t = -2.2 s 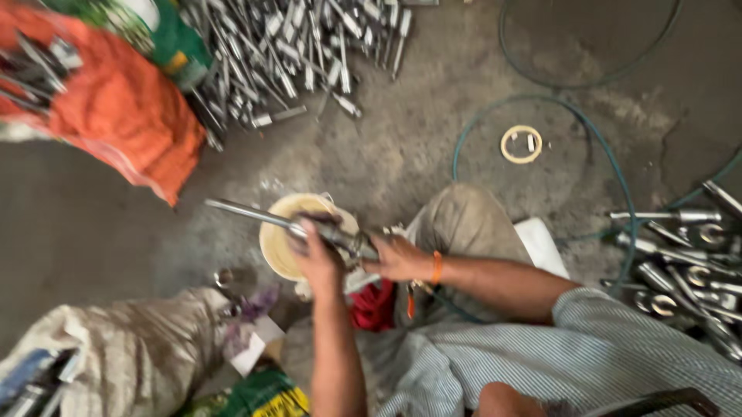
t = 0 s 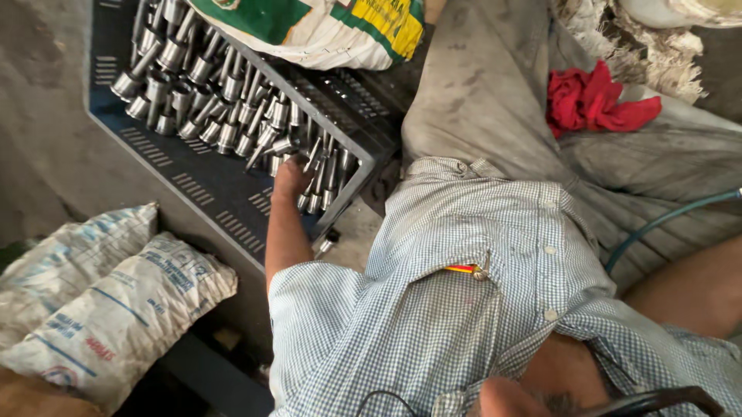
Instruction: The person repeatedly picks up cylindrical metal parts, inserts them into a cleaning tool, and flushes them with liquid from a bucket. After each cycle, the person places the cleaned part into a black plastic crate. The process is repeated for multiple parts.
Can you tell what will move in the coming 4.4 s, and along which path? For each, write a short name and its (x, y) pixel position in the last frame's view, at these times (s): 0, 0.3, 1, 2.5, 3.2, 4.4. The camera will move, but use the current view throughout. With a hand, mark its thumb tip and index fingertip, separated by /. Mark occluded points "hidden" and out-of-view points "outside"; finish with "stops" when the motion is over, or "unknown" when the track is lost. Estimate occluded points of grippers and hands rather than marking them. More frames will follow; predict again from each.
metal air nozzle with valve and hose: hidden outside outside (545, 134) (540, 136) (724, 101)
steel cylindrical part with long stem: hidden hidden hidden (506, 61) (516, 66) outside
left hand: (319, 164)/(310, 151) (314, 154)/(303, 129) (259, 81)/(245, 60) outside/(457, 2) outside (640, 161)/(639, 149)

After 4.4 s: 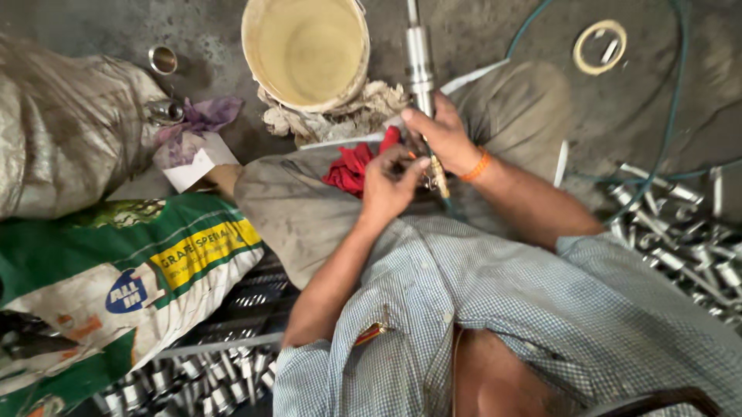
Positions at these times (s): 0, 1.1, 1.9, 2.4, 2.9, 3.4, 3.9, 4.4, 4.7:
metal air nozzle with valve and hose: (424, 100) (425, 139) (402, 128) (402, 126) (397, 106) (413, 82) (424, 67) (417, 55) (418, 55)
steel cylindrical part with long stem: (415, 28) (375, 81) (349, 85) (348, 82) (338, 74) (348, 63) (356, 57) (348, 52) (353, 56)
left hand: (430, 166)/(423, 160) (410, 121)/(440, 119) (383, 108)/(427, 108) (375, 99)/(432, 100) (357, 92)/(416, 78) (379, 87)/(424, 70) (388, 91)/(431, 79) (370, 91)/(404, 62) (357, 91)/(397, 59)
right hand: (406, 112)/(412, 106) (447, 178)/(436, 145) (430, 178)/(406, 135) (427, 176)/(409, 127) (425, 141)/(419, 100) (452, 79)/(424, 78) (483, 45)/(428, 76) (476, 30)/(429, 59) (475, 25)/(443, 54)

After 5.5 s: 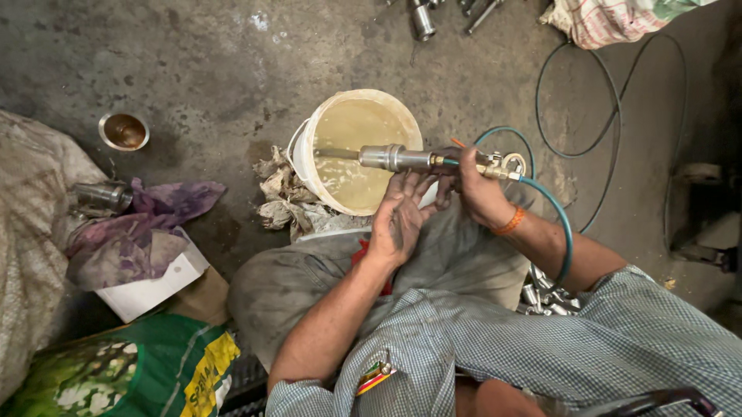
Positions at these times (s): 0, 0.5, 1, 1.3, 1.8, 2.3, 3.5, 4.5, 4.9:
metal air nozzle with valve and hose: (414, 160) (405, 156) (425, 212) (405, 228) (477, 289) (409, 197) (416, 207) (400, 196) (398, 191)
steel cylindrical part with long stem: (352, 155) (350, 153) (369, 173) (350, 176) (450, 240) (381, 143) (411, 153) outside hidden
left hand: (399, 192)/(415, 160) (396, 189)/(415, 160) (371, 174)/(407, 177) (348, 178)/(383, 187) (504, 308)/(485, 271) (391, 202)/(363, 174) (447, 126)/(427, 99) outside (377, 48)/(373, 26)
right hand: (472, 148)/(434, 158) (458, 146)/(428, 152) (475, 255)/(456, 212) (448, 251)/(458, 238) (472, 283)/(439, 272) (398, 216)/(392, 196) (407, 223)/(401, 200) (398, 214)/(394, 195) (394, 209)/(394, 198)

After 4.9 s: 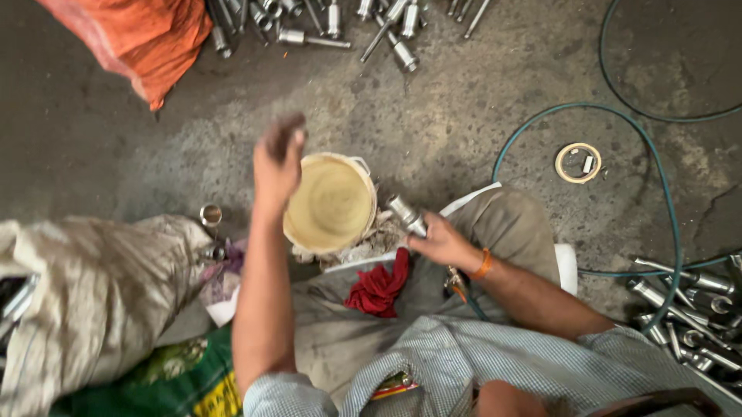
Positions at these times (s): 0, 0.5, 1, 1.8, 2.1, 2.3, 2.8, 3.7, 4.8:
metal air nozzle with valve and hose: (412, 220) (446, 185) (444, 197) (442, 216) (399, 249) (390, 305) (398, 325) (399, 326) (437, 219)
steel cylindrical part with long stem: hidden hidden hidden outside outside (293, 413) (337, 339) (335, 340) (431, 168)
left hand: (304, 129)/(303, 112) outside outside outside outside outside (321, 349)/(318, 343) (283, 354)/(286, 348) (449, 292)/(440, 284)
right hand: (407, 239)/(412, 227) (434, 213)/(442, 204) unknown

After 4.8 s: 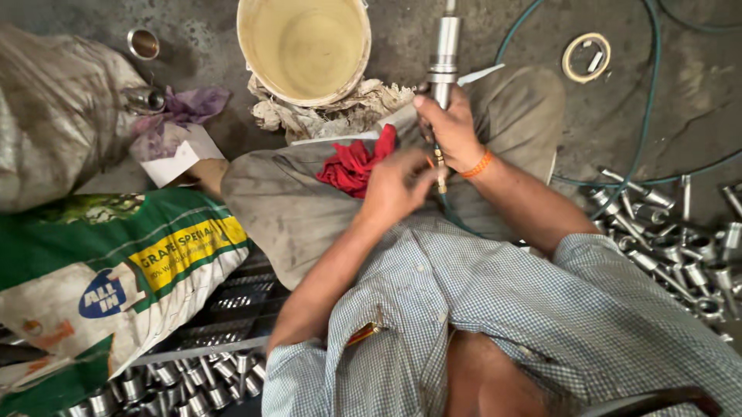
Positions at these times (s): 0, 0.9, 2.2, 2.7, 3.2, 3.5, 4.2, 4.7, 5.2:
metal air nozzle with valve and hose: (441, 90) (429, 152) (424, 145) (392, 156) (404, 170) (423, 151) (418, 141) (417, 137) (412, 136)
steel cylindrical part with long stem: (449, 16) (377, 82) (351, 98) (326, 105) (336, 116) (360, 106) (360, 96) (356, 97) (352, 95)
small white chalk piece: (595, 61) (595, 61) hidden hidden hidden hidden (501, 4) (508, 6) (507, 6)
left hand: (440, 174)/(431, 165) (406, 114)/(423, 132) (406, 157)/(417, 115) (372, 150)/(393, 147) (386, 161)/(406, 156) (400, 136)/(422, 138) (401, 126)/(421, 131) (397, 126)/(419, 126) (389, 124)/(416, 126)
right hand: (417, 102)/(423, 92) (452, 163)/(453, 141) (451, 163)/(422, 137) unknown

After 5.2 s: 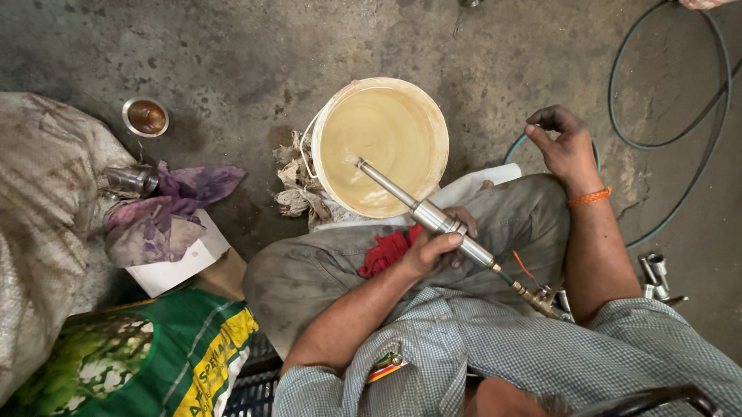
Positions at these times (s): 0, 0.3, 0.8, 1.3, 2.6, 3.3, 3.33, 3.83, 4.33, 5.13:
metal air nozzle with valve and hose: (475, 250) (476, 250) (454, 226) (454, 230) (446, 229) (443, 229) (443, 228) (441, 238) (423, 256) (433, 304)
steel cylindrical part with long stem: (406, 199) (406, 200) (408, 180) (409, 177) (412, 175) (410, 174) (411, 173) (392, 188) (372, 199) (401, 322)
small white chalk piece: (531, 125) (538, 120) (383, 158) (365, 167) (369, 169) hidden hidden hidden hidden (732, 290)
left hand: (456, 239)/(471, 236) (458, 242)/(471, 235) (454, 222)/(458, 205) (459, 217)/(464, 209) (458, 214)/(458, 205) (456, 218)/(455, 210) (456, 219)/(455, 211) (440, 222)/(440, 202) (403, 220)/(407, 220) (445, 355)/(451, 320)
right hand: (528, 128)/(534, 122) (534, 123)/(537, 116) (392, 152)/(390, 143) (382, 155)/(382, 146) (387, 153)/(386, 145) (424, 152)/(421, 141) (435, 145)/(437, 133) (578, 166)/(582, 158) (527, 222)/(544, 199) (440, 270)/(415, 256)

